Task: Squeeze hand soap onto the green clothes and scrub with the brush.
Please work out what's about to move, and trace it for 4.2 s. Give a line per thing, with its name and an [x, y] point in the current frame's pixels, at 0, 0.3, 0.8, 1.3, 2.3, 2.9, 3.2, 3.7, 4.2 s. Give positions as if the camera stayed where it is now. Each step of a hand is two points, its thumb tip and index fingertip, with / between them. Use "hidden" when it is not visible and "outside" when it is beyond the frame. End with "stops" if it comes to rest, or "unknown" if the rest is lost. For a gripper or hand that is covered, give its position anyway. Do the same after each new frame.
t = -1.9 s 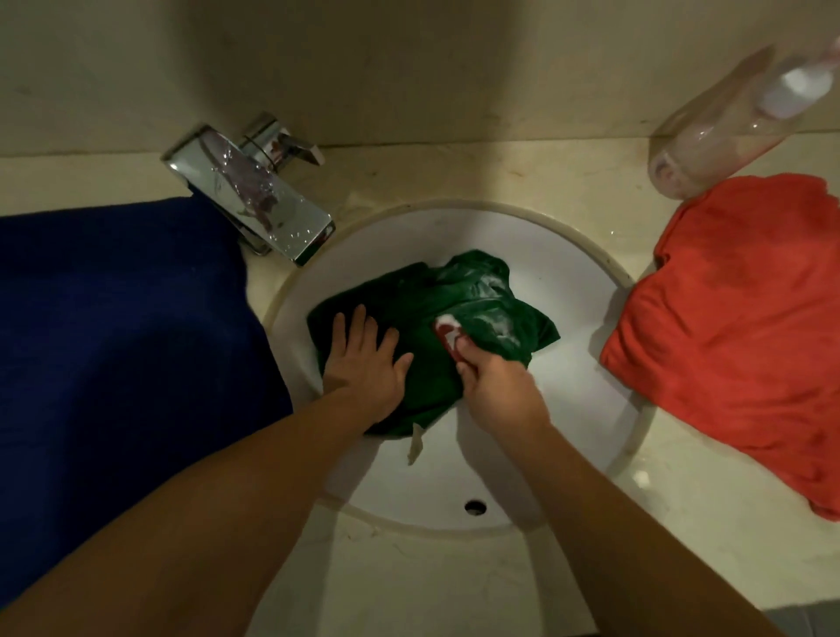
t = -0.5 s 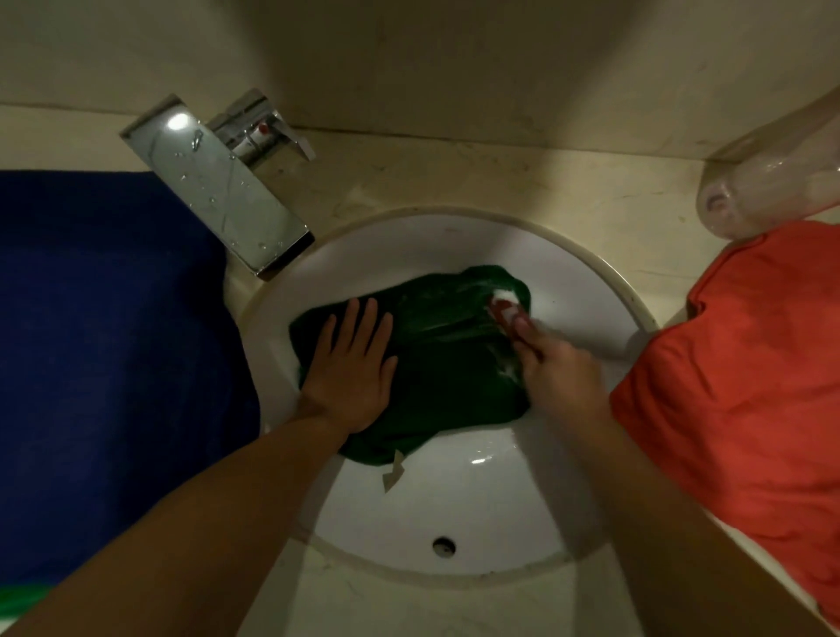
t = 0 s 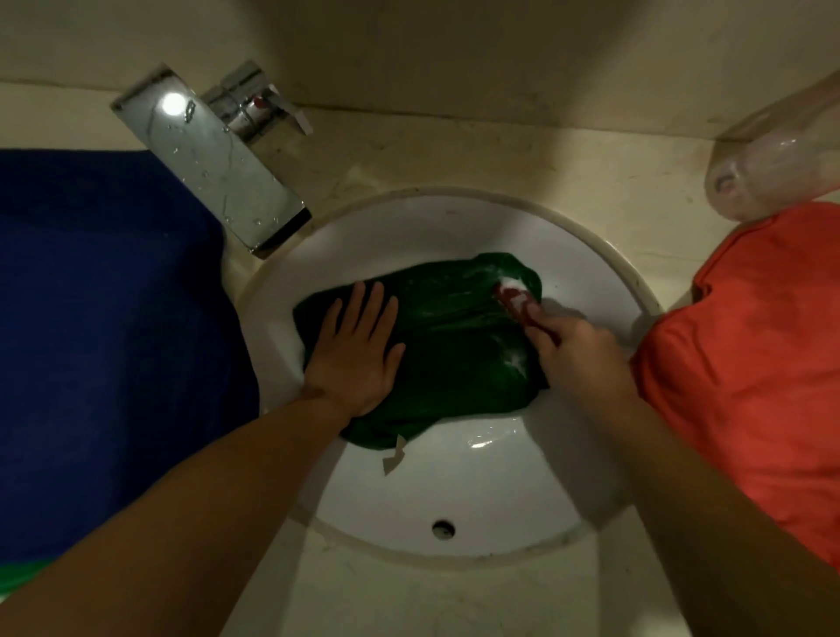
wet dark green cloth: [423, 345] [426, 354] [429, 358] [432, 370] [454, 292] [443, 387] [439, 389] [458, 368] [458, 368]
red scrub brush: [532, 317] [499, 260] [581, 149] [581, 149] [581, 149] [588, 159] [559, 174] [613, 230] [759, 206]
left hand: [398, 341]/[386, 297] [413, 334]/[396, 302] [415, 297]/[396, 263] [408, 295]/[382, 274] [467, 449]/[443, 371] [590, 246]/[542, 222] [583, 203]/[534, 201] [640, 178]/[629, 204] outside
right hand: [536, 326]/[530, 309] [518, 266]/[508, 225] [522, 209]/[511, 201] [469, 289]/[475, 276] [560, 444]/[562, 397] [628, 187]/[605, 184] [584, 175]/[567, 159] [663, 230]/[647, 220] outside

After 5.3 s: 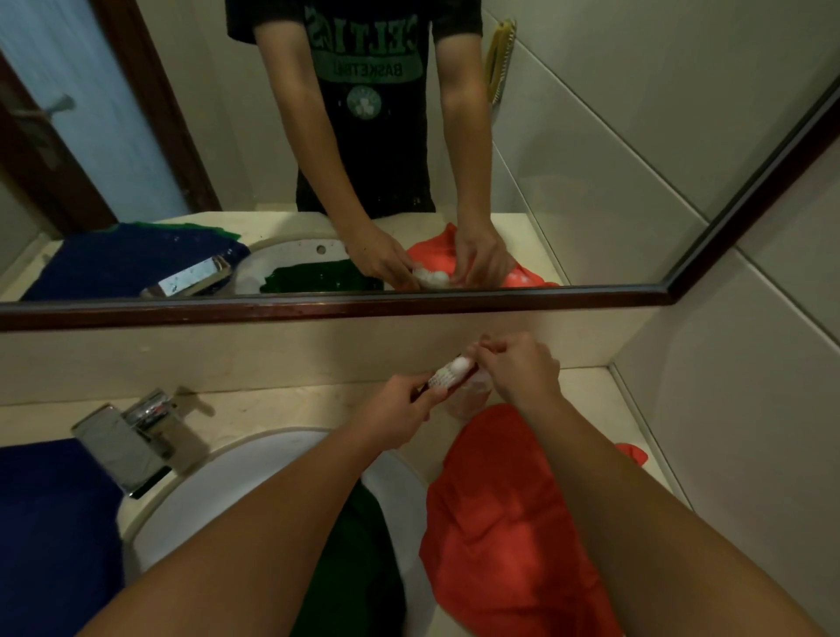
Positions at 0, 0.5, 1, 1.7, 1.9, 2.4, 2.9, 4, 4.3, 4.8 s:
wet dark green cloth: [354, 571] [354, 571] [354, 571] [354, 571] [354, 571] [340, 592] [339, 598] [346, 586] [347, 585] [340, 596]
red scrub brush: [423, 393] [424, 397] [418, 399] [288, 497] [277, 528] [322, 540] [320, 525] [331, 513] [338, 512] [293, 516]
left hand: [442, 385]/[447, 381] [443, 390]/[445, 391] [436, 397]/[439, 387] [277, 464]/[284, 463] [254, 493]/[263, 491] [263, 547]/[268, 506] [264, 551]/[251, 510] stops
right hand: [472, 343]/[478, 341] [474, 337]/[480, 337] [485, 336]/[482, 337] [298, 464]/[291, 436] [261, 492]/[259, 460] [299, 530]/[307, 510] [304, 535]/[307, 516] [324, 523]/[327, 504] [317, 517]/[333, 499] [283, 520]/[294, 497]

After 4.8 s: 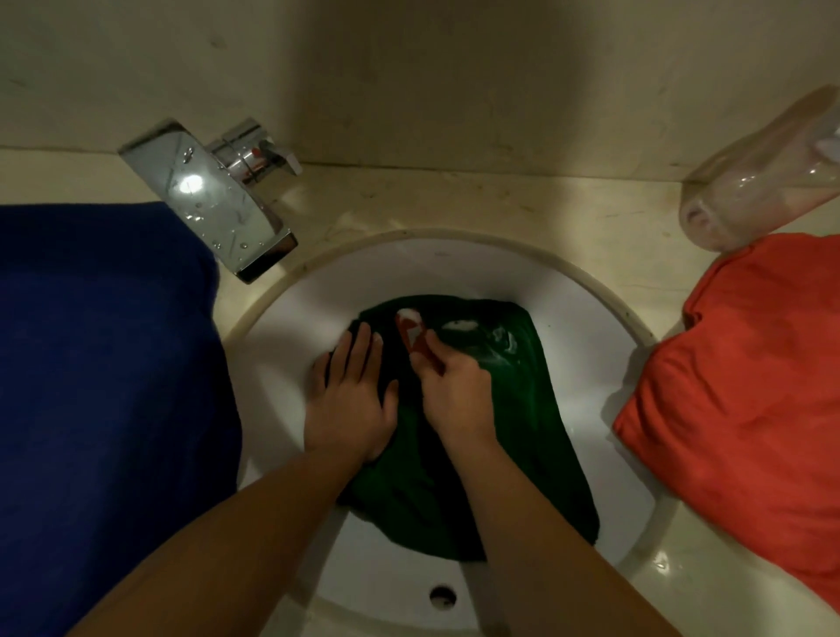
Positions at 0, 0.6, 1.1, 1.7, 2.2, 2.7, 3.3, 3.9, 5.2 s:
wet dark green cloth: [440, 436] [446, 422] [454, 422] [423, 440] [434, 430] [457, 420] [443, 429] [446, 417] [446, 400]
red scrub brush: [424, 351] [499, 357] [532, 379] [430, 351] [475, 354] [526, 363] [428, 355] [511, 348] [446, 384]
left hand: [390, 379]/[370, 336] [388, 374]/[366, 332] [387, 375]/[359, 336] [367, 378]/[347, 332] [372, 379]/[347, 332] [380, 389]/[359, 339] [384, 392]/[364, 340] [385, 372]/[360, 322] [374, 391]/[350, 343]
right hand: [419, 354]/[427, 329] [497, 361]/[502, 337] [530, 382]/[534, 354] [439, 356]/[426, 329] [487, 360]/[480, 334] [528, 369]/[534, 345] [425, 372]/[421, 344] [508, 348]/[514, 325] [464, 391]/[462, 364]

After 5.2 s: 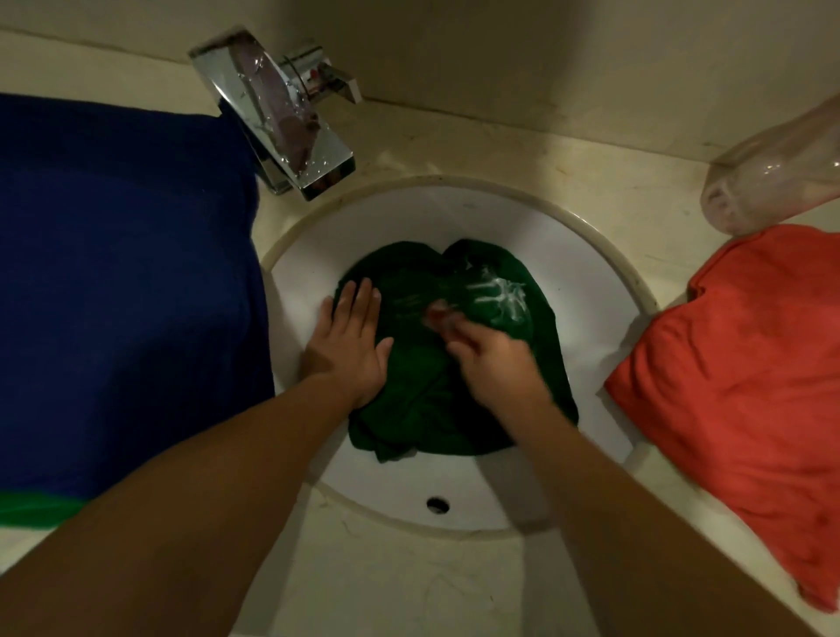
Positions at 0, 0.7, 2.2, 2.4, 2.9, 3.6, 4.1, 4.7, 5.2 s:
wet dark green cloth: [444, 357] [435, 341] [445, 339] [440, 339] [433, 326] [431, 326] [427, 321] [424, 318] [428, 330]
red scrub brush: [457, 334] [508, 300] [491, 324] [515, 322] [488, 324] [532, 329] [502, 333] [431, 345] [443, 318]
left hand: [389, 332]/[370, 285] [402, 317]/[387, 270] [415, 324]/[395, 286] [427, 347]/[403, 306] [394, 336]/[376, 293] [398, 337]/[377, 295] [383, 321]/[367, 280] [378, 340]/[356, 298] [397, 356]/[380, 312]
right hand: [473, 342]/[473, 317] [503, 302]/[506, 280] [493, 332]/[494, 311] [513, 321]/[510, 296] [483, 333]/[473, 308] [520, 332]/[523, 310] [503, 341]/[499, 316] [429, 358]/[419, 328] [450, 333]/[439, 307]

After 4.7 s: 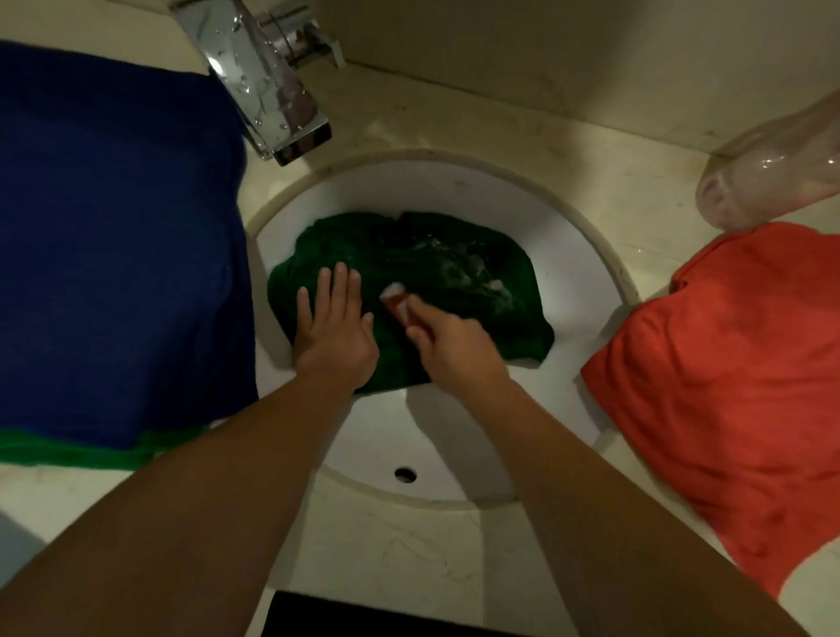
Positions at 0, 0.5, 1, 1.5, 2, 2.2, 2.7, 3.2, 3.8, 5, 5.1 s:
wet dark green cloth: [409, 292] [404, 308] [406, 322] [417, 338] [419, 332] [422, 332] [420, 320] [414, 319] [417, 332] [421, 327] [434, 315]
red scrub brush: [412, 318] [426, 292] [449, 281] [411, 282] [440, 281] [509, 285] [512, 285] [494, 288] [581, 147] [587, 164] [587, 164]
left hand: [362, 310]/[342, 268] [380, 327]/[367, 284] [389, 284]/[371, 255] [390, 309]/[366, 268] [385, 312]/[358, 274] [388, 313]/[359, 273] [384, 309]/[357, 263] [384, 313]/[360, 270] [423, 275]/[402, 237] [452, 233]/[416, 250] [489, 223]/[443, 234]
right hand: [408, 331]/[401, 301] [432, 307]/[423, 281] [455, 289]/[448, 262] [436, 283]/[425, 258] [447, 283]/[442, 261] [511, 290]/[512, 270] [489, 290]/[489, 272] [489, 298]/[493, 278] [562, 147]/[555, 120] [543, 234]/[541, 236] [594, 231]/[591, 234]

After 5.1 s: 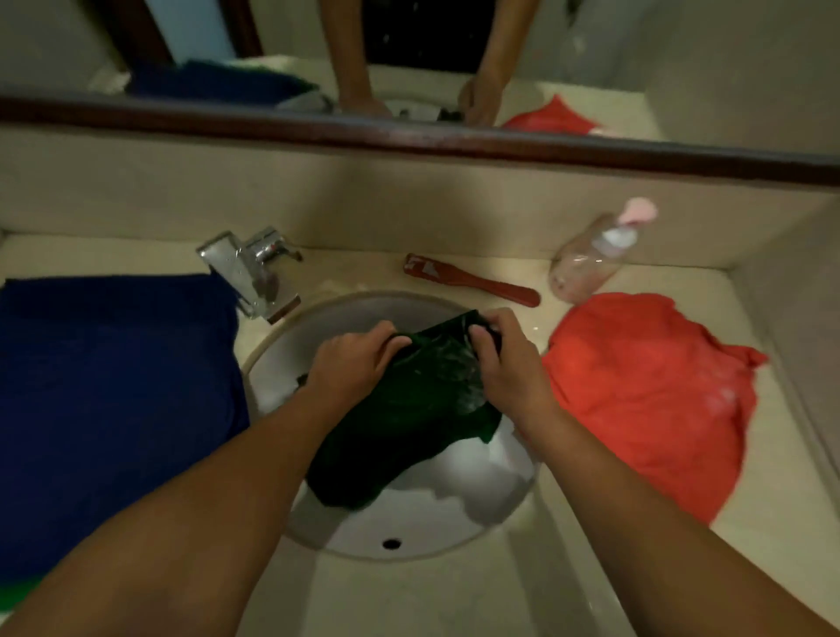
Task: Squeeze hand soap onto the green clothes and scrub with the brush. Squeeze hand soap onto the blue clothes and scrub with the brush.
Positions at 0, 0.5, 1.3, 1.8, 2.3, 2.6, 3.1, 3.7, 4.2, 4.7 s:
wet dark green cloth: [404, 407] [570, 354] [598, 418] [622, 405] stops
dark blue cloth: [105, 414] [105, 414] [105, 414] [105, 414] [105, 414] [175, 422] [184, 426] [152, 423] [437, 396] [563, 350]
left hand: [413, 331]/[388, 341] [685, 274]/[634, 258] [711, 332]/[700, 307] [402, 338]/[393, 327] [84, 348]/[104, 335] [94, 291]/[94, 267] [110, 270]/[117, 261] [116, 255]/[126, 198] [484, 294]/[484, 288] [617, 233]/[609, 234]
right hand: [480, 324]/[480, 325] outside [781, 346]/[771, 344] [437, 333]/[436, 335] [141, 343]/[149, 334] [130, 276]/[140, 261] [146, 272]/[169, 280] [177, 263]/[177, 275] [540, 304]/[534, 298] [692, 206]/[670, 203]

